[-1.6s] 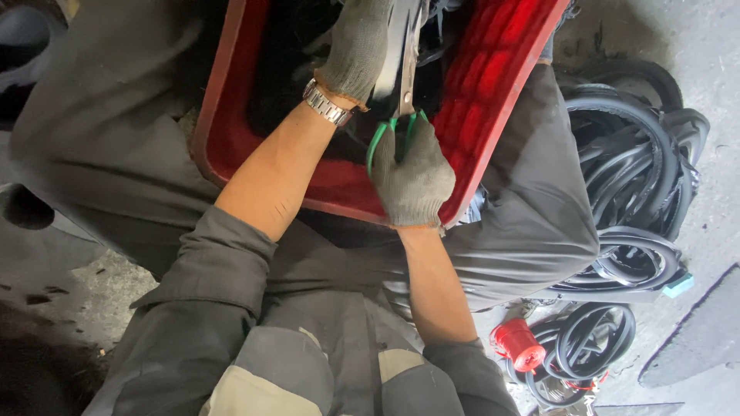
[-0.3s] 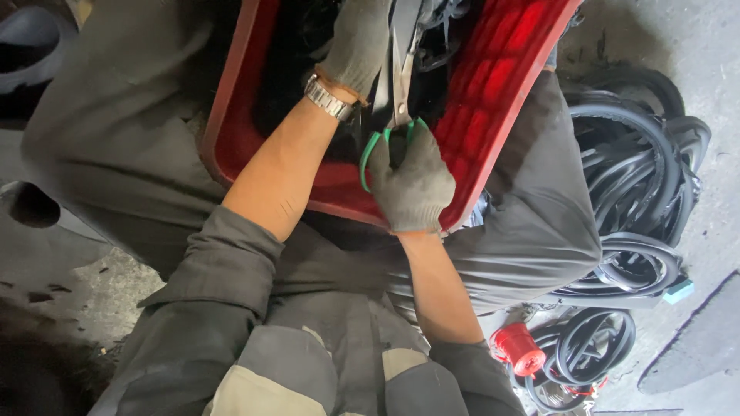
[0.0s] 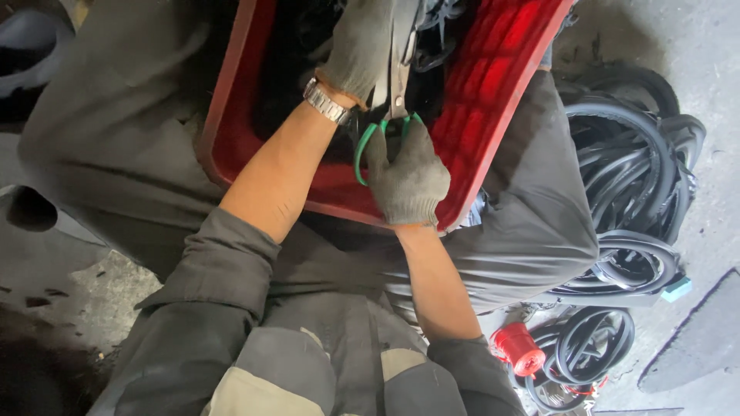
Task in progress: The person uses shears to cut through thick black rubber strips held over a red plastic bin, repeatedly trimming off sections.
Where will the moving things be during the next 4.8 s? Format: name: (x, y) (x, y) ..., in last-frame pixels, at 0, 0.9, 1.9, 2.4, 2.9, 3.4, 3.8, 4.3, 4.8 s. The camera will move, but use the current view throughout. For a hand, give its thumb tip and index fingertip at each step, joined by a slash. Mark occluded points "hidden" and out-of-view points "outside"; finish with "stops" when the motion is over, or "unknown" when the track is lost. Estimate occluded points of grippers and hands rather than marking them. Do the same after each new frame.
green-handled shears: (397, 109) (405, 123) (406, 117) (418, 65) (412, 126) (408, 126) (411, 109) (402, 122) (405, 108)
black rubber ring: (387, 52) (395, 58) (394, 60) (390, 82) (389, 64) (409, 42) (419, 39) (407, 44) (409, 46)
left hand: (405, 13)/outside (407, 16)/(410, 3) (400, 11)/outside (399, 12)/outside outside outside (407, 11)/outside (405, 3)/outside (410, 8)/(434, 10)
right hand: (376, 131)/(407, 121) (385, 146)/(413, 139) (386, 139)/(410, 137) (398, 92)/(421, 107) (397, 153)/(419, 135) (387, 149)/(417, 135) (390, 130)/(412, 130) (385, 144)/(405, 136) (383, 130)/(407, 136)

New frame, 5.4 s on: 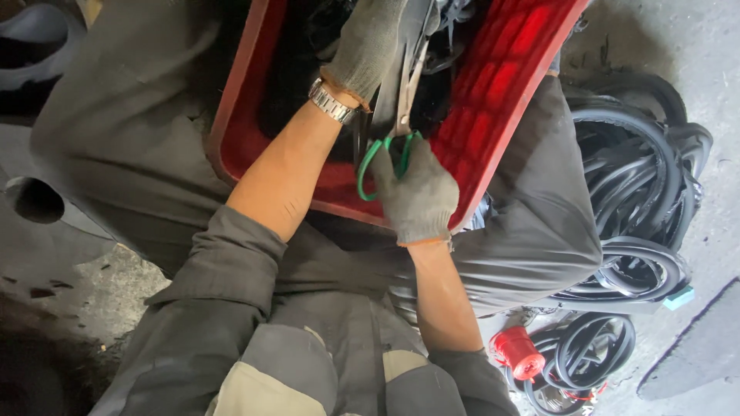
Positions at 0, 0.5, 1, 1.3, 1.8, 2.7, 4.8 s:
green-handled shears: (401, 125) (407, 96) (407, 110) (414, 146) (404, 131) (415, 142) (589, 310)
black rubber ring: (395, 58) (401, 69) (388, 69) (409, 77) (418, 61) (401, 70) hidden
left hand: (413, 5)/(418, 0) (419, 19)/(425, 13) outside/(417, 6) outside outside outside/(436, 4) unknown
right hand: (377, 147)/(401, 150) (381, 122)/(410, 132) (388, 135)/(410, 146) (389, 171)/(412, 165) (380, 152)/(402, 147) (395, 162)/(413, 156) (553, 278)/(518, 264)

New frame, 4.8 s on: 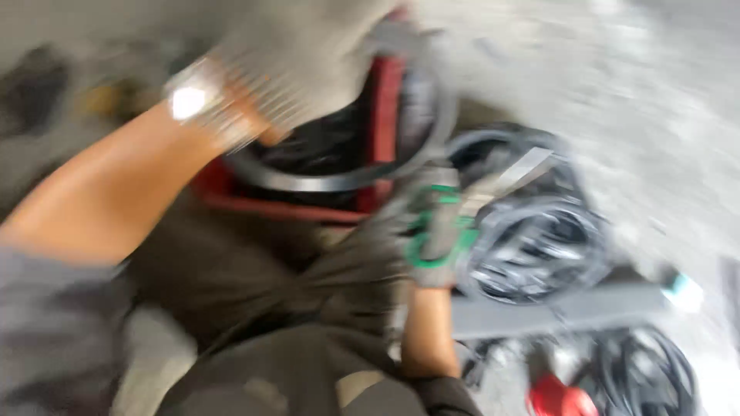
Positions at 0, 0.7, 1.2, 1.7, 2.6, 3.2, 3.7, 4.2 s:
green-handled shears: (468, 206) (607, 285) (728, 373) (642, 408) (489, 183) (734, 293) (588, 178) (420, 47)
black rubber ring: hidden outside (667, 326) (675, 377) (602, 245) stops
black rubber ring: (535, 252) (535, 252) (535, 252) (535, 252) (549, 208) (650, 246) (571, 159) (211, 16)
red plastic bin: (306, 133) (306, 133) (306, 133) (306, 133) (306, 133) (256, 101) (249, 119) (184, 81)
right hand: (418, 195)/(402, 205) (571, 271)/(555, 247) (695, 335)/(694, 326) (693, 382)/(694, 386) (469, 188)/(488, 200) (694, 277)/(739, 282) (613, 120)/(655, 97) (370, 88)/(378, 50)

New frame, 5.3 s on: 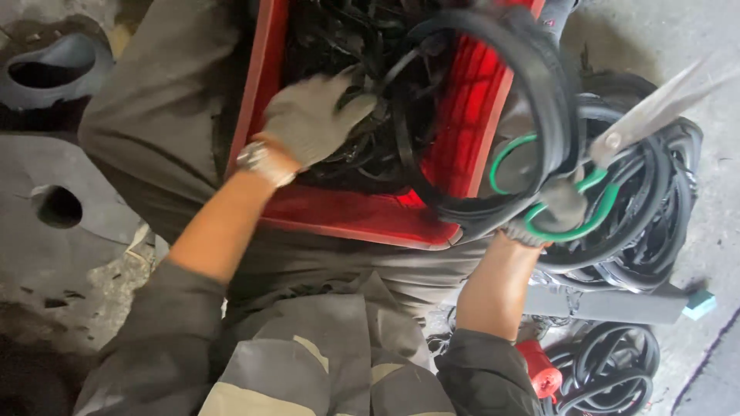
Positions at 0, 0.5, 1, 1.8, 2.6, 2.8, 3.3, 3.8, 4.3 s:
green-handled shears: (604, 153) (573, 249) (521, 220) (530, 198) (499, 163) (536, 153) (403, 206) (591, 210) (662, 125)
black rubber ring: (486, 121) (466, 145) (458, 133) (439, 150) (418, 161) (411, 164) (372, 182) (448, 166) (409, 119)
left hand: (371, 110)/(350, 99) (432, 54)/(398, 67) (442, 55)/(431, 36) (390, 92)/(401, 51) (401, 96)/(389, 91) (375, 62)/(379, 72) (384, 35)/(393, 67) (250, 39)/(247, 8) (307, 76)/(311, 76)
right hand: (581, 164)/(560, 150) (521, 215)/(495, 199) (518, 156)/(482, 149) (503, 218)/(509, 176) (468, 193)/(464, 161) (508, 164)/(505, 138) (374, 218)/(425, 189) (589, 196)/(568, 178) (583, 127)/(605, 93)

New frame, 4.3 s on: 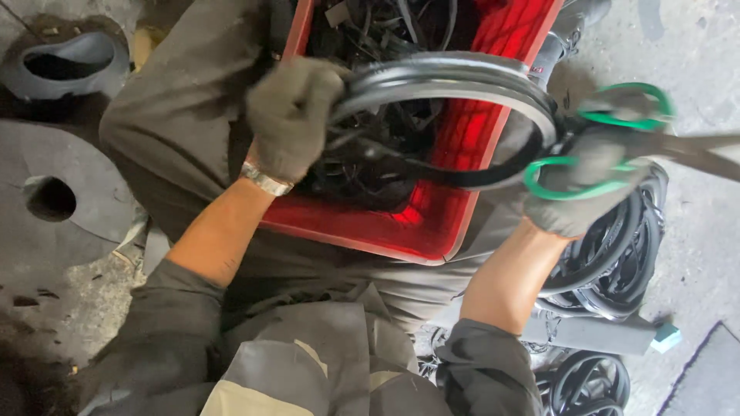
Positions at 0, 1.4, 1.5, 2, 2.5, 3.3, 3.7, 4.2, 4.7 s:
green-handled shears: (647, 143) (588, 66) (595, 70) (501, 119) (626, 77) (662, 80) (552, 92) (616, 64) (642, 54)
black rubber ring: (439, 116) (495, 112) (497, 117) (468, 94) (526, 103) (540, 102) (476, 97) (501, 84) (513, 83)
left hand: (339, 72)/(341, 73) (390, 194)/(382, 130) (412, 186)/(413, 135) (433, 139)/(437, 120) (341, 206)/(339, 198) (440, 165)/(432, 127) (453, 189)/(441, 123) (320, 166)/(318, 166) (403, 145)/(380, 112)
right hand: (583, 140)/(599, 114) (623, 25)/(588, 31) (626, 24)/(590, 33) (463, 120)/(460, 105) (667, 65)/(632, 52) (701, 63)/(636, 55) (532, 95)/(492, 90) (621, 39)/(587, 25) (617, 53)/(575, 37)

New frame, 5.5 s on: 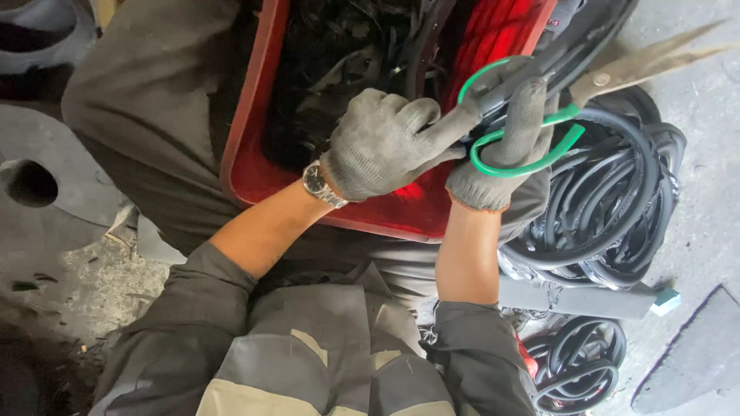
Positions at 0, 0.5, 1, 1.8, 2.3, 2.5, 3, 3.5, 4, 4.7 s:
green-handled shears: (584, 90) (693, 81) (615, 73) (571, 75) (671, 94) (689, 129) (658, 253) (507, 154) (447, 161) (418, 164)
black rubber ring: (515, 64) (558, 78) (535, 58) (482, 71) (550, 69) (557, 98) (572, 146) (432, 93) (395, 76) (400, 90)
left hand: (461, 151)/(476, 105) (324, 140)/(322, 141) (485, 131)/(507, 93) (392, 122)/(389, 115) (398, 147)/(390, 93) (409, 138)/(412, 84) (398, 96)/(398, 86) outside (378, 13)/(432, 38) (385, 26)/(428, 51)
right hand: (538, 92)/(505, 77) (662, 74)/(608, 60) (575, 69)/(540, 72) (576, 41)/(563, 30) (704, 78)/(695, 57) (686, 126)/(683, 103) (539, 179)/(546, 159) (450, 179)/(457, 159) (408, 168)/(423, 155) (408, 185)/(423, 169)

